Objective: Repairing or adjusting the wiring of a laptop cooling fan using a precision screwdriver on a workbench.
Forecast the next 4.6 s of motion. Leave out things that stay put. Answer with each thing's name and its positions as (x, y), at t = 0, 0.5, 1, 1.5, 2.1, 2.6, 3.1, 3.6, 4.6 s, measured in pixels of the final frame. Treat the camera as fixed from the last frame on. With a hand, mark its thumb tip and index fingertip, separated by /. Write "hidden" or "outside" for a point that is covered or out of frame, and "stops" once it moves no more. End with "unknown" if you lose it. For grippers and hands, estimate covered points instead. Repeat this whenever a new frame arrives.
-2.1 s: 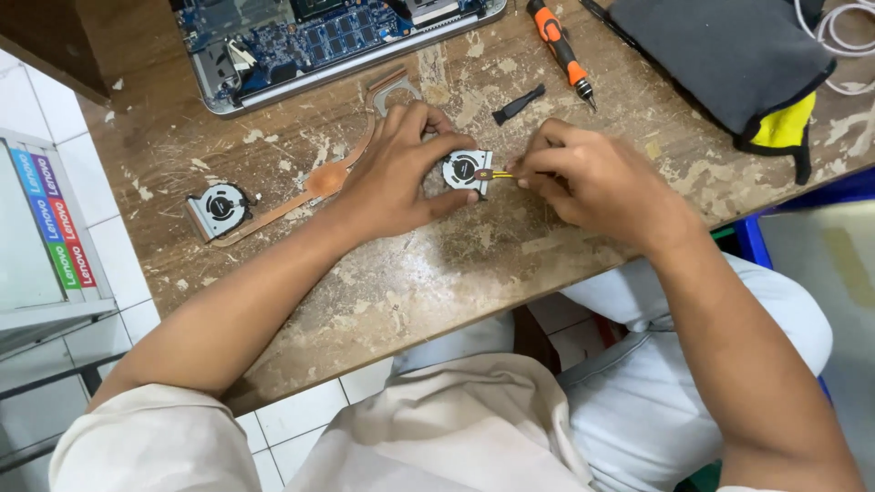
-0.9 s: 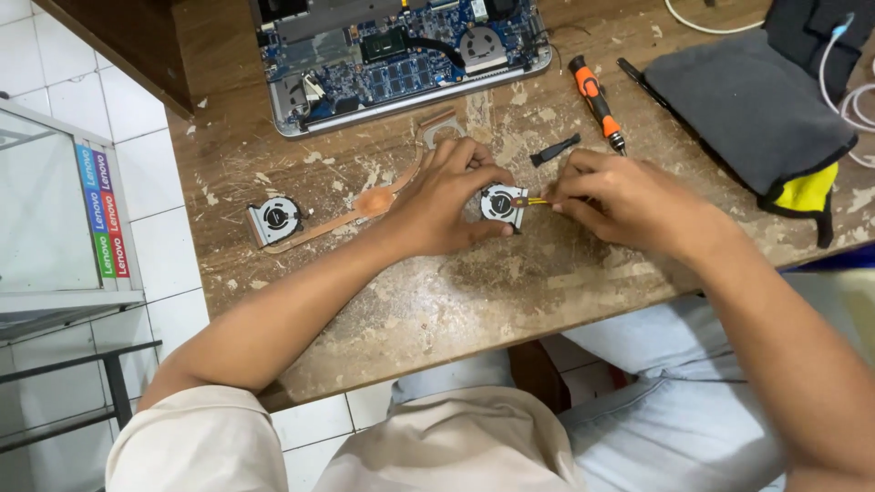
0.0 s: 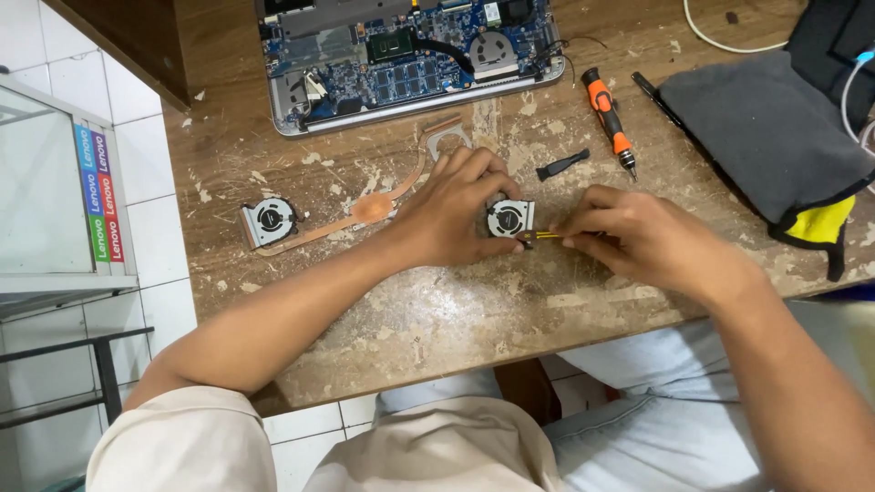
small yellow-handled brush: (547, 234) (555, 238) (557, 224) (549, 234) (546, 216) (543, 235) (543, 240) (573, 221) (555, 232)
right hand: (573, 250)/(562, 243) (581, 251)/(570, 245) (585, 239)/(571, 234) (576, 242)/(563, 238) (576, 229)/(563, 226) (574, 240)/(562, 236) (573, 248)/(563, 245) (589, 231)/(585, 222) (561, 239)/(567, 230)

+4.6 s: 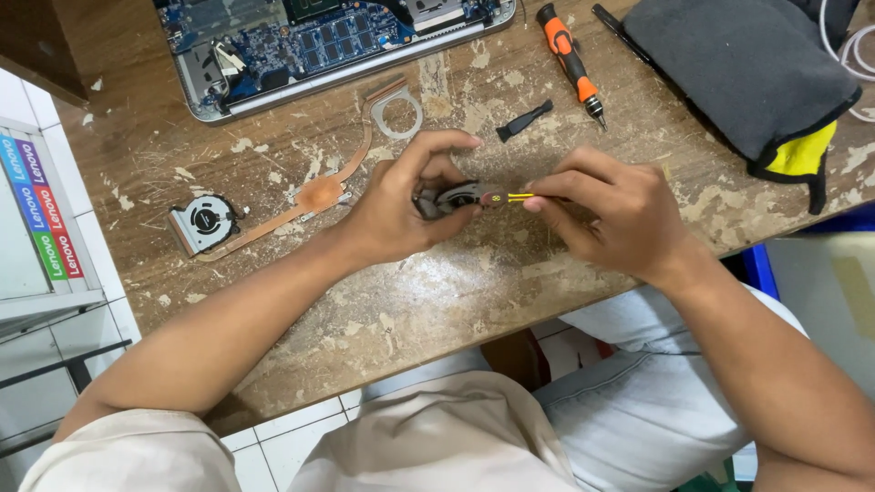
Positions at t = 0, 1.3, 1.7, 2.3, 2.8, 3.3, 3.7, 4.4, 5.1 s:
small silver and black laptop cooling fan: (459, 195) (465, 203) (468, 201) (470, 206) (470, 207) (471, 206) (470, 203) (472, 205) (475, 208)
small yellow-handled brush: (521, 197) (529, 209) (524, 210) (532, 186) (540, 176) (534, 196) (528, 199) (544, 179) (542, 177)
left hand: (476, 210)/(474, 149) (476, 217)/(476, 214) stops
right hand: (528, 203)/(534, 193) (537, 203)/(546, 206) (532, 201)/(542, 204) (538, 189)/(550, 190) (537, 182)/(551, 187) (532, 195)/(545, 200) (524, 201)/(539, 202) (540, 185)/(556, 186) (542, 180)/(558, 181)

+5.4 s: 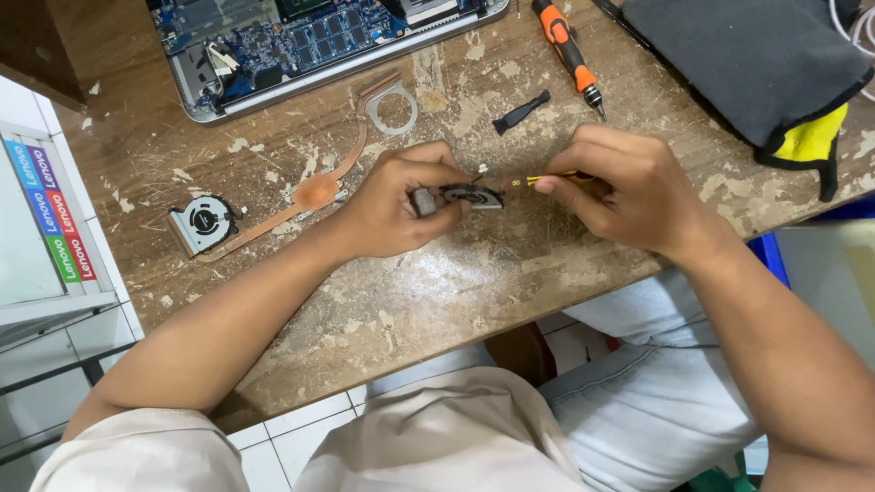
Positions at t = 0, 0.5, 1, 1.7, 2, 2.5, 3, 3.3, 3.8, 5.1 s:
small yellow-handled brush: (537, 179) (520, 186) (520, 173) (515, 196) (523, 204) (531, 198) (518, 218) (532, 192) (543, 181) (543, 152)
right hand: (534, 182)/(544, 179) (519, 181)/(525, 186) (519, 171)/(527, 177) (519, 190)/(526, 193) (524, 201)/(531, 201) (530, 198)/(537, 195) (518, 213)/(528, 213) (530, 193)/(539, 191) (537, 182)/(548, 183) (537, 158)/(552, 159)

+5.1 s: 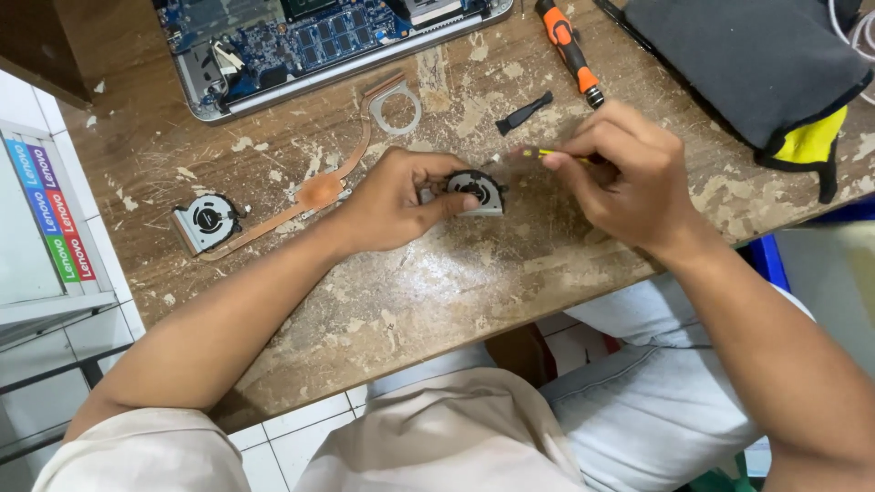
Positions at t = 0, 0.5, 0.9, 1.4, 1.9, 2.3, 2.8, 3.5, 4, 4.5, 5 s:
small silver and black laptop cooling fan: (474, 193) (468, 182) (466, 183) (462, 185) (464, 188) (467, 198) (471, 201) (470, 193) (472, 196) (473, 208) (470, 214)
small yellow-handled brush: (547, 153) (550, 160) (539, 168) (533, 180) (521, 196) (513, 192) (508, 201) (530, 155) (527, 157) (517, 178) (517, 211)
right hand: (541, 159)/(556, 160) (547, 163)/(558, 164) (533, 173)/(544, 176) (533, 185)/(542, 190) (521, 197)/(529, 196) (517, 190)/(524, 192) (520, 193)/(516, 207) (542, 164)/(537, 189) (538, 164)/(536, 184) (526, 179)/(530, 197) (525, 208)/(529, 218)

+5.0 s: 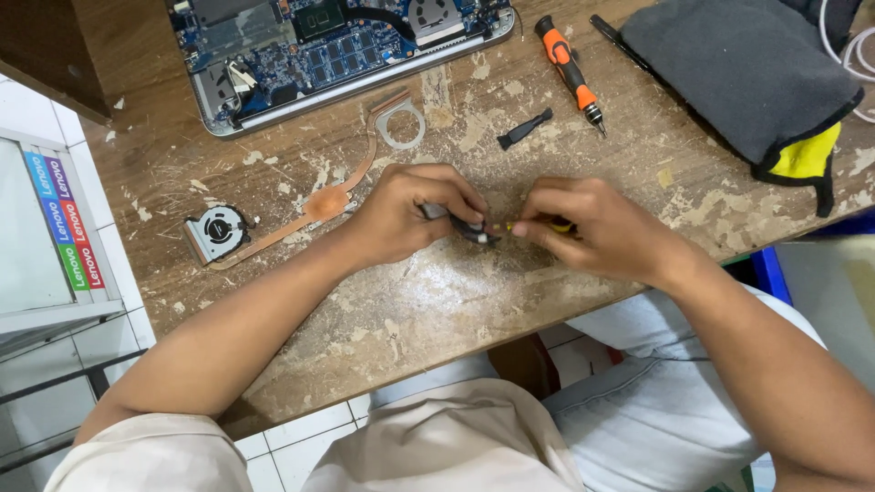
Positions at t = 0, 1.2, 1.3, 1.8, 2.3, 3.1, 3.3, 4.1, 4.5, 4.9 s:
small silver and black laptop cooling fan: (470, 228) (469, 202) (469, 201) (465, 199) (458, 199) (442, 197) (443, 197) (455, 204) stops
small yellow-handled brush: (517, 225) (547, 191) (545, 195) (542, 191) (539, 192) (538, 196) (538, 195) (530, 203) stops
left hand: (467, 223)/(478, 224) (476, 216)/(471, 211) (475, 215)/(475, 208) (472, 210)/(478, 197) (466, 211)/(481, 195) (476, 211)/(478, 198) (476, 215)/(474, 203) (479, 218)/(483, 207) (479, 219)/(485, 214) (481, 230)/(492, 232)
right hand: (524, 222)/(528, 232) (548, 195)/(556, 201) (543, 201)/(553, 200) (541, 193)/(546, 190) (536, 193)/(541, 191) (539, 196)/(543, 195) (538, 196)/(541, 195) (531, 203)/(533, 202) stops

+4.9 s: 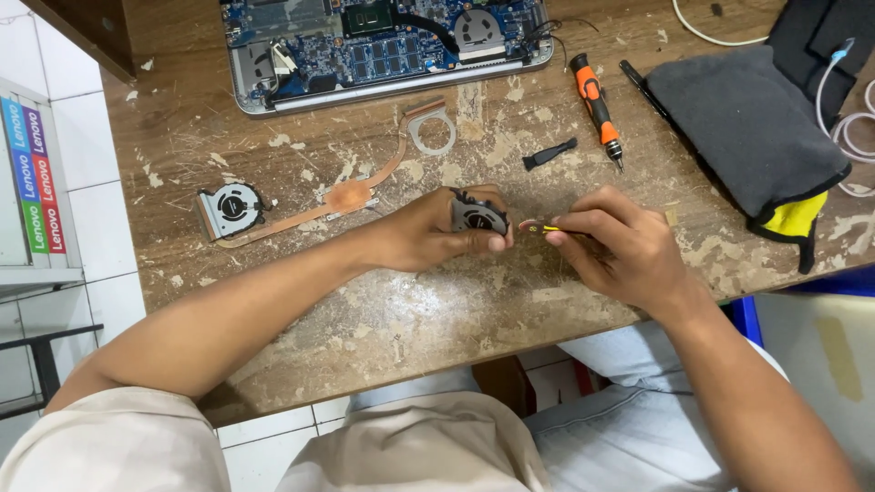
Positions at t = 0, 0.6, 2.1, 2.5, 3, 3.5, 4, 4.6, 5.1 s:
small silver and black laptop cooling fan: (479, 217) (489, 218) (493, 215) (494, 218) (493, 205) (491, 208) (496, 216) (500, 230) (491, 212)
small yellow-handled brush: (551, 228) (539, 249) (541, 233) (562, 210) (556, 222) (540, 218) (548, 230) (543, 234) (550, 207)
left hand: (504, 242)/(512, 246) (502, 249)/(514, 230) (498, 224)/(508, 233) (498, 226)/(508, 238) (500, 206)/(508, 210) (499, 207)/(505, 210) (500, 221)/(509, 219) (512, 248)/(518, 225) (504, 233)/(485, 218)
right hand: (554, 228)/(555, 226) (540, 246)/(542, 246) (548, 235)/(548, 232) (563, 212)/(571, 217) (558, 225)/(564, 224) (547, 218)/(551, 219) (549, 233)/(554, 230) (553, 234)/(560, 235) (553, 215)/(563, 222)

